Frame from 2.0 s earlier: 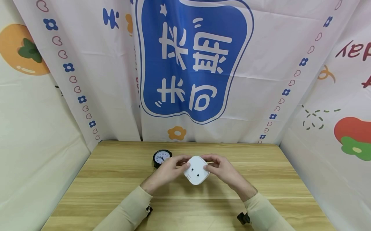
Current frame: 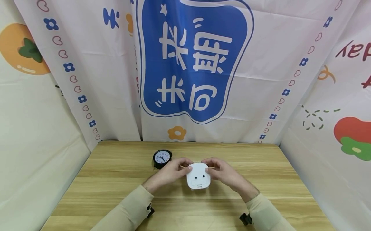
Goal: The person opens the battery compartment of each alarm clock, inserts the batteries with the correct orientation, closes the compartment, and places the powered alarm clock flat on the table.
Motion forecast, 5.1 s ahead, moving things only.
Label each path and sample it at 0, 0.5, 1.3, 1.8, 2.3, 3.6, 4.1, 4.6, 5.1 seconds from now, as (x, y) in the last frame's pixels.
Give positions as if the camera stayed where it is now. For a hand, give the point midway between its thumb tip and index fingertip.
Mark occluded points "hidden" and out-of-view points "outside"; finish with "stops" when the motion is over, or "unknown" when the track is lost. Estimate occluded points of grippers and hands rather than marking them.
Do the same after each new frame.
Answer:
left hand: (188, 167) (186, 169) (185, 172) (185, 179) stops
right hand: (198, 166) (203, 165) (201, 169) (199, 172) (197, 176) (192, 183) (192, 185) (194, 184) (195, 183)

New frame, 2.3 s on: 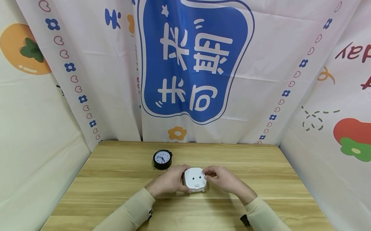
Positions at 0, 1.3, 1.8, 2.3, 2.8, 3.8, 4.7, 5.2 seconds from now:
white battery cover: (197, 186) (195, 187) (194, 187) (193, 188) (194, 189) hidden (212, 170) (218, 168)
right hand: (197, 176) (192, 183) (192, 185) (194, 185) (195, 183) (201, 176) (212, 171) (218, 170)

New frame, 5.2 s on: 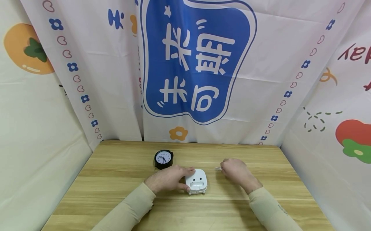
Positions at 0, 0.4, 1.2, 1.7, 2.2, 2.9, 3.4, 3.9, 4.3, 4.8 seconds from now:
right hand: (219, 170) (222, 170) (220, 173) (220, 173) (229, 174) (237, 183) (244, 189) (248, 191) stops

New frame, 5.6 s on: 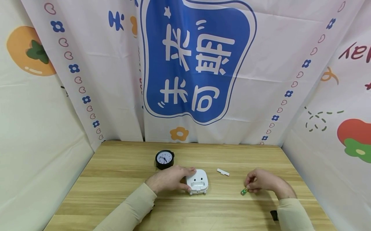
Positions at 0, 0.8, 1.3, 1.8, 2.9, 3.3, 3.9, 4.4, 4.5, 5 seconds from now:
green and gold battery: (245, 191) (246, 194) (242, 192) (237, 182) (239, 183) (238, 183) (237, 183) (235, 183) stops
right hand: (242, 187) (238, 187) (239, 192) (232, 184) (230, 176) (232, 181) (231, 182) (230, 182) (230, 182) (229, 180)

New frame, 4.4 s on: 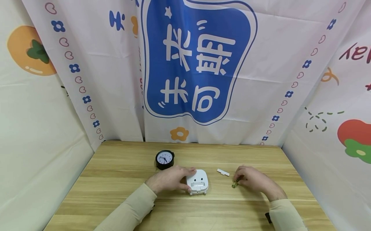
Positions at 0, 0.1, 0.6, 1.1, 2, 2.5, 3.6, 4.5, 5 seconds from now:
green and gold battery: (235, 184) (235, 183) (234, 183) (232, 183) (231, 181) (230, 180) (213, 179) (201, 184) (200, 185)
right hand: (231, 182) (231, 183) (229, 180) (227, 181) (225, 183) (225, 182) (208, 180) (197, 184) (196, 185)

